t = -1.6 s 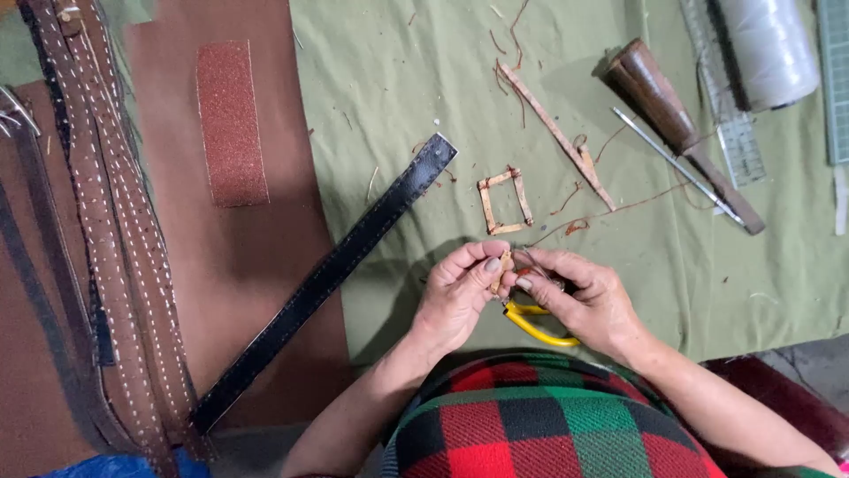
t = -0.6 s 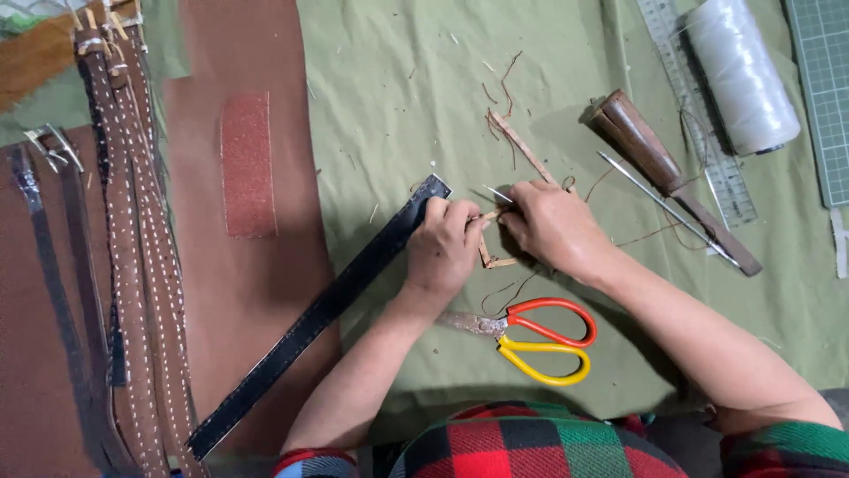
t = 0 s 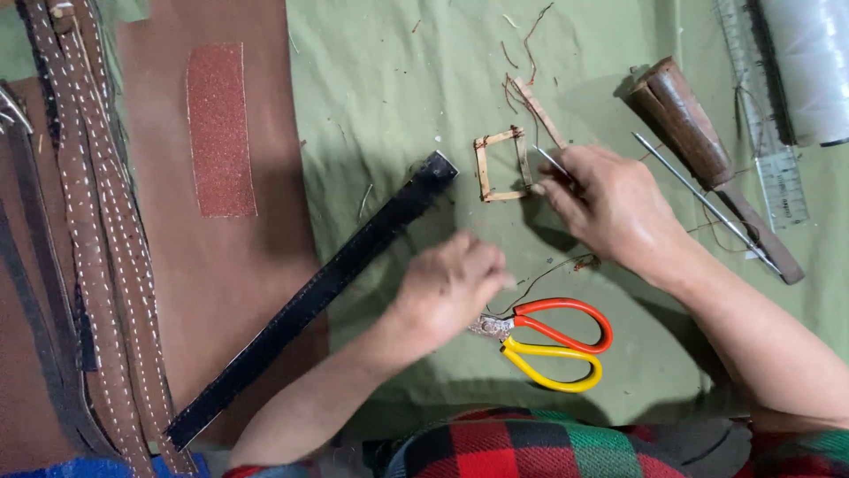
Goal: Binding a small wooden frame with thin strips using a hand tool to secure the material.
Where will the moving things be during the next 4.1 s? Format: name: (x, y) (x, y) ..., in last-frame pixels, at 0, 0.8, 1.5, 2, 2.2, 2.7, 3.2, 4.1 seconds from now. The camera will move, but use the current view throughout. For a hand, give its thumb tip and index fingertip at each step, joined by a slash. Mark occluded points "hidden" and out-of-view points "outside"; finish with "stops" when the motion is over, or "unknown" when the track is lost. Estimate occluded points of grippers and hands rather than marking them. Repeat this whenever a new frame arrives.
awl with wooden handle: (557, 167) (582, 140) (591, 129) (591, 125) (585, 130) (584, 133) (583, 135) (539, 136)
short wooden stick: hidden hidden (504, 128) (523, 120) (527, 123) (529, 125) (532, 127) (510, 116)
left hand: (505, 280)/(493, 273) (520, 118)/(520, 130) (503, 131)/(523, 100) (519, 134)/(515, 109) (521, 135)/(514, 107) (530, 136)/(525, 112) (528, 129)/(527, 113) (496, 116)/(505, 110)
right hand: (545, 187)/(556, 180) (543, 148)/(526, 122) (544, 126)/(541, 127) (546, 115)/(545, 118) (541, 122)/(540, 129) (539, 120)/(537, 125) (541, 131)/(540, 130) (545, 145)/(523, 119)

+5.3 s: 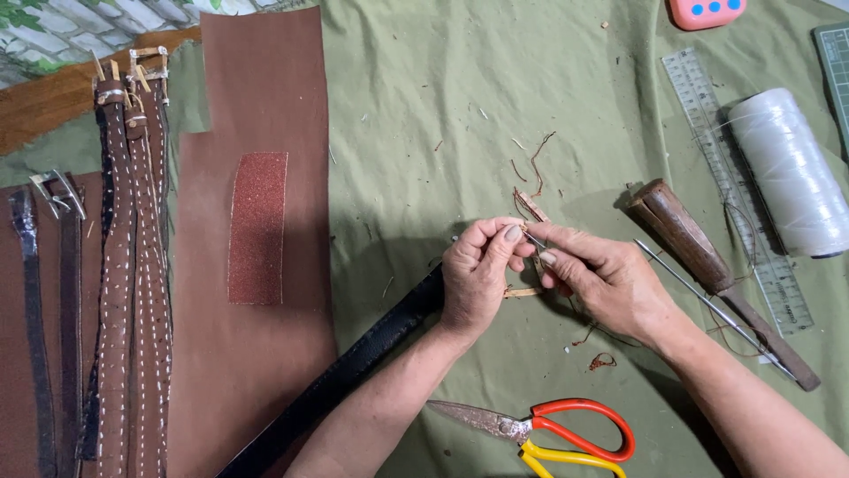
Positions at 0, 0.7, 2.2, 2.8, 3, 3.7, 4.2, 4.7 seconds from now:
right hand: (545, 255)/(527, 227) (546, 256)/(526, 226) (546, 256)/(527, 227) (545, 256)/(526, 226) (549, 258)/(529, 227) (557, 254)/(535, 222) (557, 261)/(531, 222) (563, 262)/(532, 221)

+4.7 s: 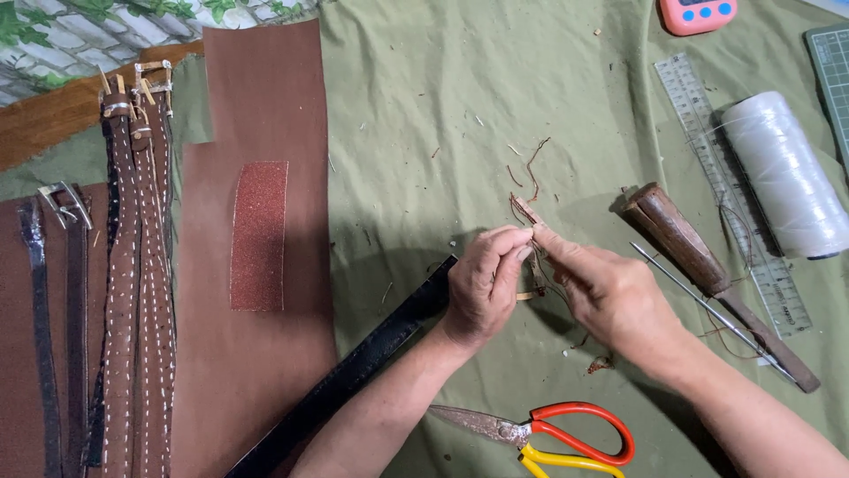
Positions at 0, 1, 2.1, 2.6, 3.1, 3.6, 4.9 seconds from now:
awl with wooden handle: (552, 264) (553, 257) (547, 252) (544, 257) (540, 256) (556, 286) (533, 267)
short wooden stick: (530, 243) (537, 249) (530, 241) hidden hidden hidden (496, 226)
left hand: (520, 244)/(528, 234) (532, 250)/(534, 237) (527, 242)/(518, 240) (518, 236)/(522, 229) (493, 225)/(499, 218) (491, 225)/(495, 219) (488, 230)/(488, 227)
right hand: (559, 267)/(529, 226) (561, 263)/(540, 257) (549, 261)/(536, 253) (543, 264)/(525, 247) (536, 278)/(524, 246) (548, 265)/(524, 261) (535, 279)/(523, 275)

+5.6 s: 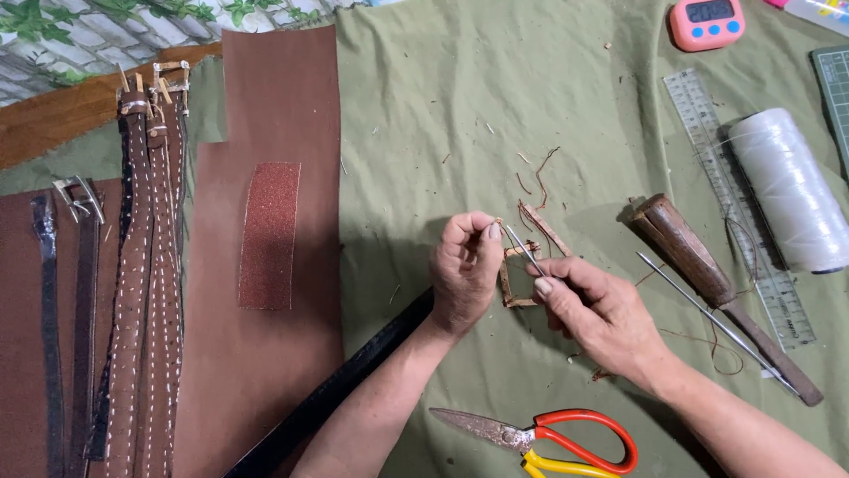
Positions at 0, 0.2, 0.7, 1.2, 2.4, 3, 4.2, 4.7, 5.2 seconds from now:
awl with wooden handle: (539, 270) (538, 270) (536, 270) (537, 269) (538, 271) (545, 261) (554, 259) (559, 270) (549, 272)
right hand: (546, 286)/(532, 283) (543, 283)/(531, 282) (541, 281)/(529, 283) (542, 282)/(529, 282) (543, 285)/(531, 285) (551, 281)/(547, 261) (559, 278)/(560, 248) (561, 280)/(533, 264) (558, 285)/(529, 251)

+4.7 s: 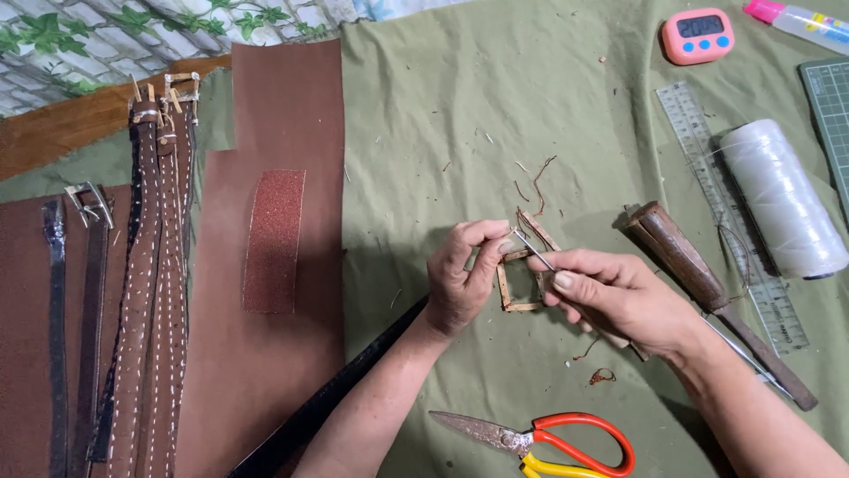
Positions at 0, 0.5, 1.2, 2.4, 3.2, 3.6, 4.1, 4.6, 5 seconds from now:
left hand: (501, 239)/(499, 227) (489, 229)/(491, 222) (490, 233)/(492, 229) (491, 241)/(498, 229) (481, 227)/(488, 224) (485, 228)/(490, 226) (489, 229)/(494, 226) (480, 226)/(487, 217) (486, 234)/(494, 226)
right hand: (558, 283)/(530, 268) (554, 287)/(527, 254) (545, 297)/(536, 264) (569, 283)/(553, 264) (545, 291)/(544, 254) (560, 274)/(537, 278) (564, 276)/(538, 278) (581, 267)/(555, 262) (578, 276)/(554, 272)

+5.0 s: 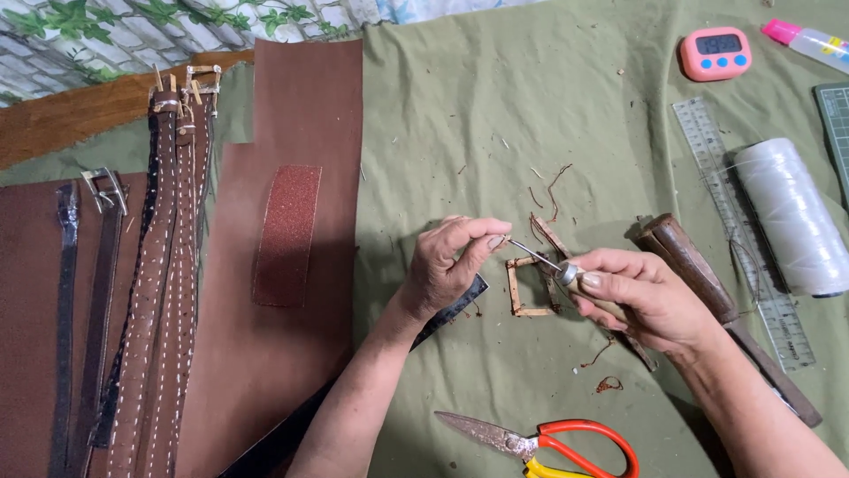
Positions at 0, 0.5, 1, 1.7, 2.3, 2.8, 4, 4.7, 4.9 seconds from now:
awl with wooden handle: (573, 276) (584, 286) (587, 282) (575, 276) (577, 275) (554, 278) (548, 293) stops
left hand: (497, 236)/(505, 229) (494, 242)/(505, 242) (487, 242)/(498, 243) (492, 240)/(505, 235) (503, 234)/(504, 226) (488, 233)/(490, 227) (482, 231)/(489, 220) (484, 236)/(488, 228) (485, 235)/(487, 229)
right hand: (586, 282)/(561, 277) (598, 285)/(573, 287) (599, 279)/(574, 281) (587, 292)/(563, 267) (593, 268)/(554, 264) (555, 302)/(551, 261) (562, 288)/(532, 286) (547, 305)/(533, 312) (547, 296)/(538, 308)

